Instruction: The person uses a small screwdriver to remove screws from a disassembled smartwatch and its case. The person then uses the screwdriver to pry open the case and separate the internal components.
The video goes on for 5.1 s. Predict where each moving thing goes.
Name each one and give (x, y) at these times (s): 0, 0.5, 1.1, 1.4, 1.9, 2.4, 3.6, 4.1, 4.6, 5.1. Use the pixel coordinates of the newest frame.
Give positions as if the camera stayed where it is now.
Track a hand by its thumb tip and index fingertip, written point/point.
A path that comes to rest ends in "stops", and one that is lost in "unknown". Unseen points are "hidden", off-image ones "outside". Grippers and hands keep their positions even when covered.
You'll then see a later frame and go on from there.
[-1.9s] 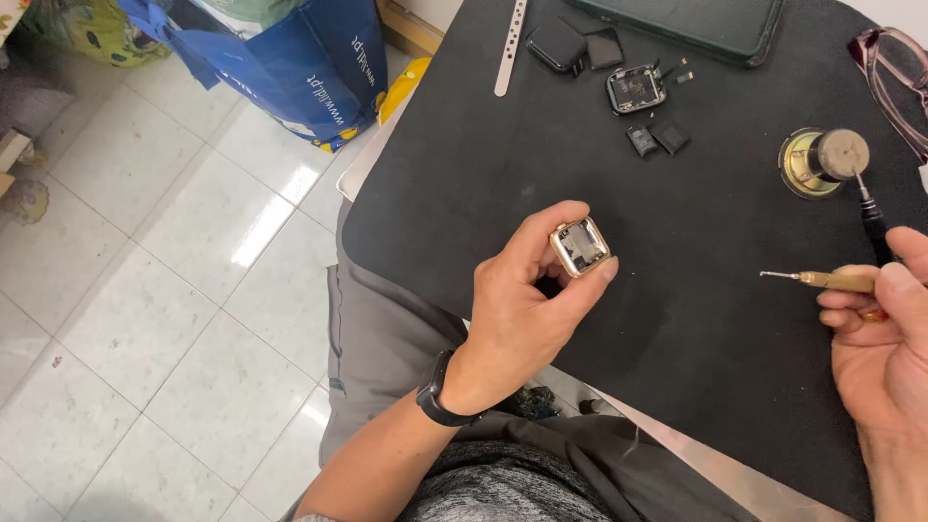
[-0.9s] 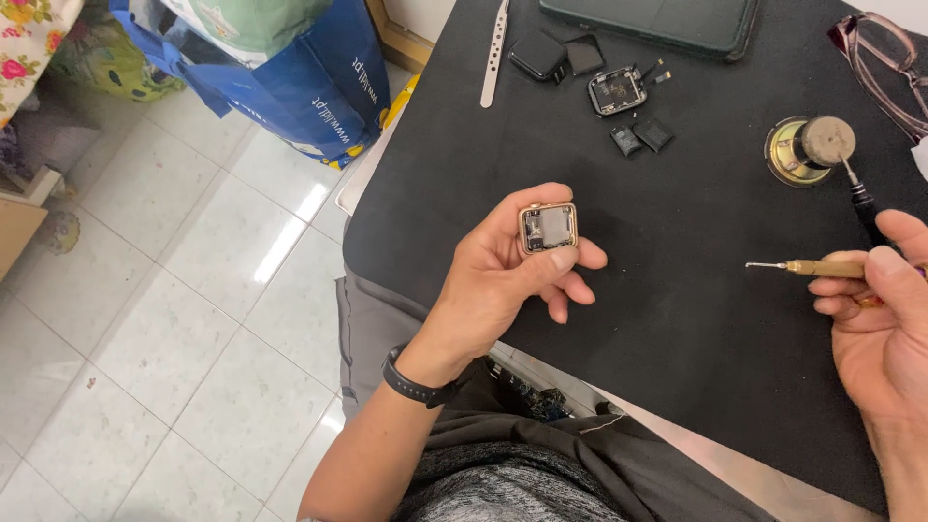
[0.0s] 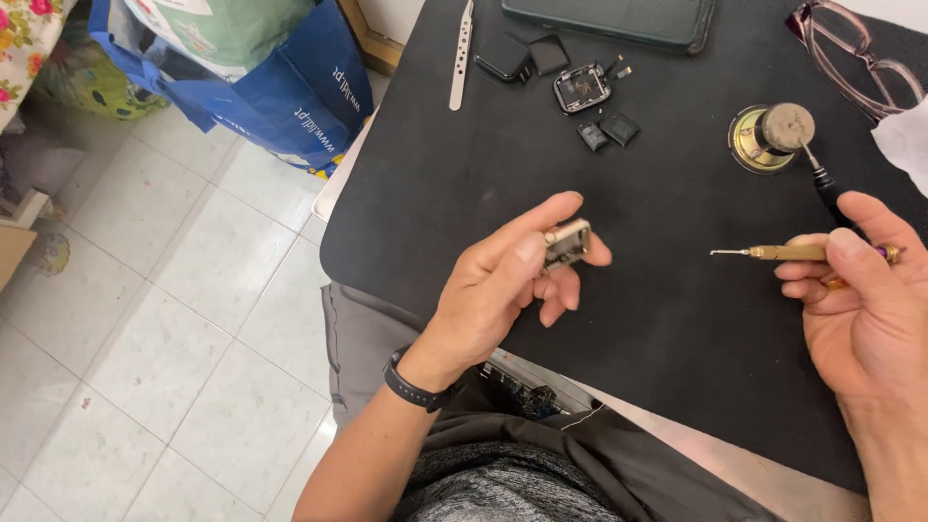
open gold smartwatch case: (566, 242) (563, 244) (573, 241) (577, 237) (583, 275) (582, 276) (572, 292) (568, 291) stops
gold screwdriver with purple band: (805, 252) (809, 250) (812, 247) (813, 248) (768, 273) (759, 277) (700, 303) (680, 307) (683, 301) (669, 295)
left hand: (537, 245)/(575, 195) (525, 247)/(573, 214) (545, 254)/(579, 211) (560, 247)/(584, 214) (571, 273)/(580, 264) (560, 282)/(574, 263) (541, 301)/(558, 282) (543, 299)/(555, 279) stops
right hand: (838, 241)/(844, 203) (835, 238)/(847, 201) (839, 236)/(852, 203) (842, 237)/(852, 204) (794, 259)/(801, 220) (786, 263)/(793, 221) (726, 301)/(735, 241) (702, 309)/(715, 246) (706, 291)/(708, 247) (697, 290)/(700, 230)

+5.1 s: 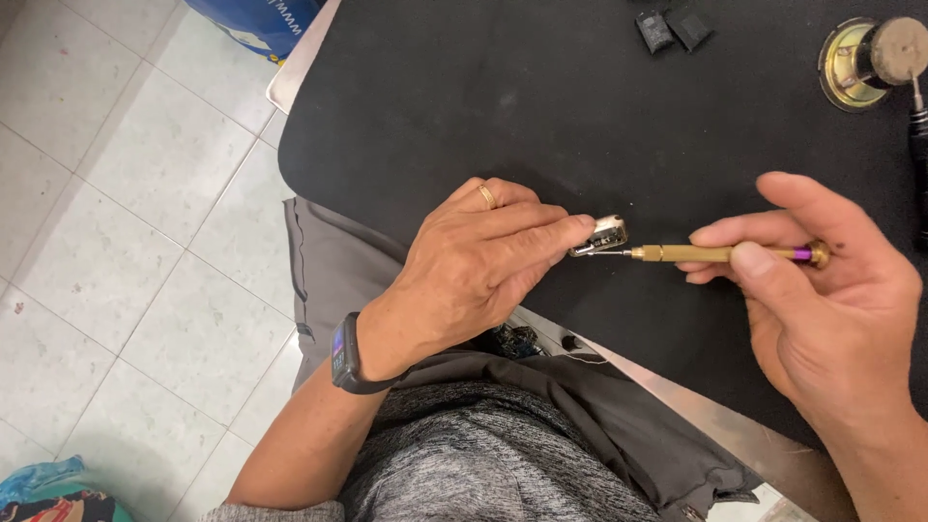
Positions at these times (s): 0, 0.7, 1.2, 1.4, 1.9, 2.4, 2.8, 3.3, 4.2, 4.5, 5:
gold screwdriver with purple band: (708, 254) (697, 271) (694, 270) (694, 268) (692, 270) (686, 278) (681, 292) (698, 278) (738, 242) (729, 252) (695, 258)
right hand: (745, 252)/(765, 178) (725, 276)/(752, 222) (716, 271)/(740, 218) (716, 270)/(740, 217) (712, 271)/(732, 221) (708, 271)/(718, 223) (701, 291)/(698, 250) (711, 272)/(738, 214) (783, 217)/(795, 165) (774, 230)/(802, 168) (716, 240)/(752, 181)

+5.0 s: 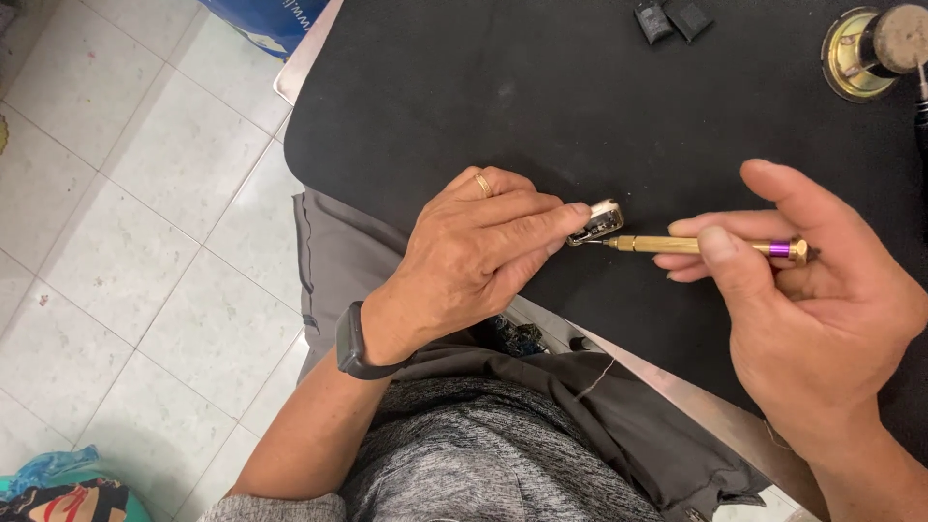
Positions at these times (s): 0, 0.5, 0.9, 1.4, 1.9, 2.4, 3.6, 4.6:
open gold smartwatch case: (596, 223) (596, 224) (597, 224) (594, 216) hidden hidden (603, 195) (603, 195)
gold screwdriver with purple band: (692, 245) (685, 246) (667, 241) (732, 229) (755, 205) (758, 204) (899, 145) (908, 146)
left hand: (560, 234)/(584, 206) (562, 232)/(585, 207) (565, 236)/(586, 209) (568, 228)/(586, 193) (663, 210)/(663, 195) (690, 212)/(687, 193) (801, 46)/(757, 91) (816, 53)/(751, 86)
right hand: (713, 227)/(749, 166) (707, 223)/(742, 165) (687, 204)/(688, 164) (771, 195)/(801, 131) (802, 180)/(788, 146) (808, 177)/(800, 142) (926, 135)/outside outside

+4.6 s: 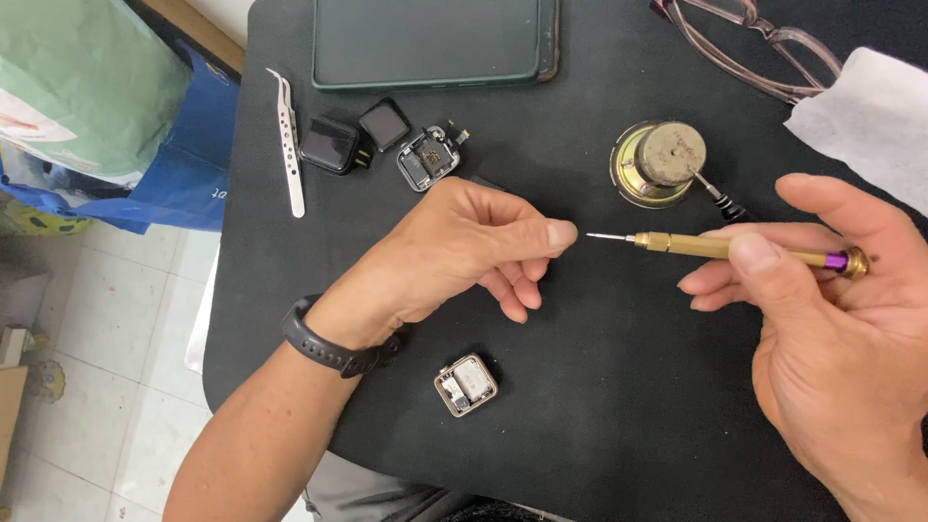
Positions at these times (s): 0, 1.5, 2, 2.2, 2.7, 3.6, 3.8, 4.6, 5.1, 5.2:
gold screwdriver with purple band: (725, 249) (710, 263) (744, 252) (730, 251) (726, 252) (730, 253) (730, 253) (719, 252) (737, 252) (757, 240)
left hand: (573, 233)/(536, 272) (570, 219)/(540, 284) (580, 237)/(595, 248) (572, 230)/(583, 251) (559, 229)/(584, 252) (565, 229)/(572, 256) (562, 227)/(575, 251) (530, 261)/(544, 285) (498, 228)/(499, 267) (500, 225)/(501, 261)
right hand: (748, 245)/(792, 185) (735, 270)/(768, 203) (778, 257)/(813, 191) (762, 253)/(793, 191) (750, 251)/(785, 193) (756, 251)/(793, 197) (754, 251)/(790, 197) (743, 247)/(776, 192) (761, 238)/(800, 186) (790, 233)/(837, 179)

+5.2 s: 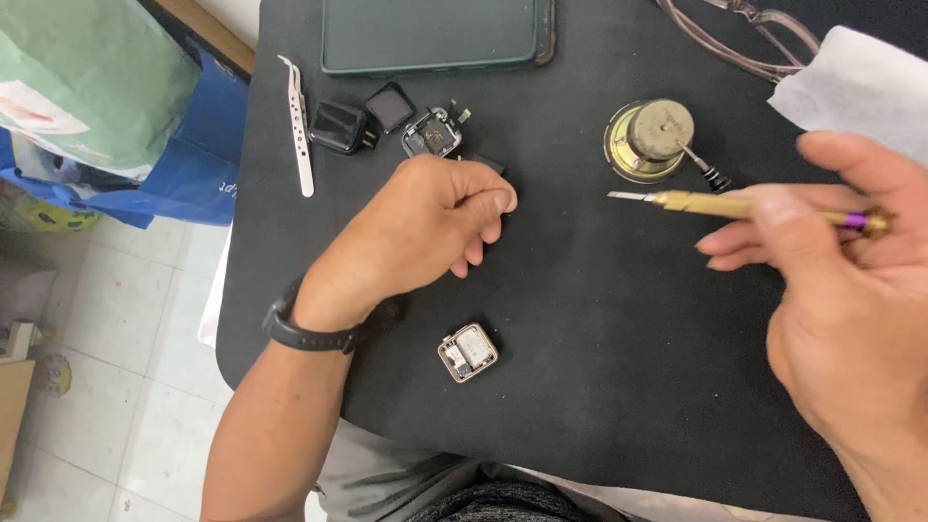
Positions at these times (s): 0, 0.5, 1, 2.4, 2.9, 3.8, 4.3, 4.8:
gold screwdriver with purple band: (744, 207) (811, 168) (692, 222) (517, 269) (526, 262) (663, 210) stops
left hand: (501, 198)/(503, 232) (461, 197)/(464, 225) (482, 224)/(508, 201) (468, 209)/(452, 232) (463, 213)/(438, 229) (536, 240)/(568, 210) (537, 220)/(558, 202) (549, 227)/(555, 221)
right hand: (774, 199)/(818, 147) (869, 165)/(818, 172) (715, 206)/(736, 165) (529, 305)/(520, 306) (549, 296)/(534, 301) (689, 199)/(681, 169) (690, 201)/(682, 166) (690, 210)/(700, 155)

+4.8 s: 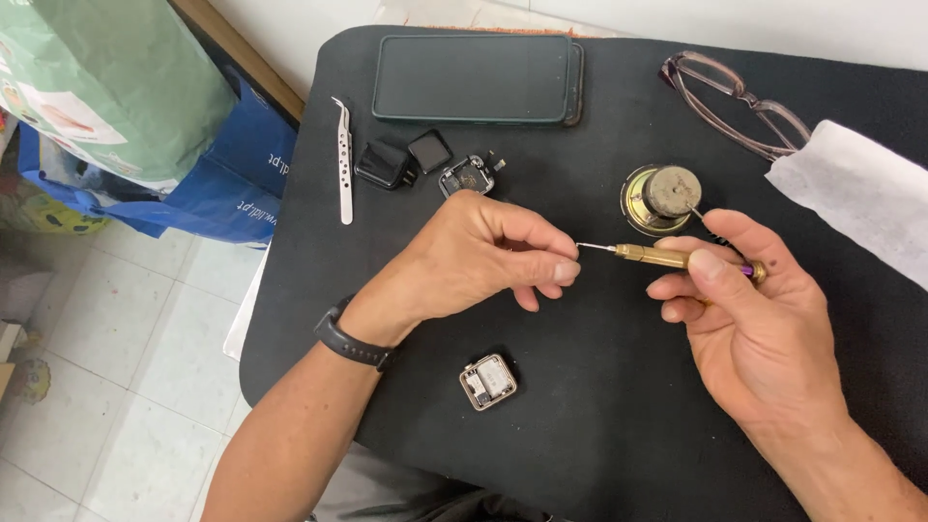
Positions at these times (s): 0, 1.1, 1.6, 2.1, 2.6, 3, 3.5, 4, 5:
gold screwdriver with purple band: (671, 258) (680, 255) (678, 255) (679, 253) (679, 257) (679, 259) (678, 259) (678, 261) (730, 287)
left hand: (576, 271)/(580, 266) (573, 246)/(589, 238) (572, 240)/(585, 237) (570, 242)/(587, 237) (570, 240)/(587, 232) (568, 236)/(583, 230) (569, 235)/(582, 230) (569, 231)/(582, 230) (586, 268)/(602, 253)
right hand: (697, 265)/(706, 218) (707, 267)/(719, 214) (706, 269)/(718, 216) (707, 272)/(724, 210) (702, 280)/(731, 217) (700, 284)/(730, 223) (697, 286)/(726, 225) (695, 289)/(726, 227) (755, 283)/(810, 226)

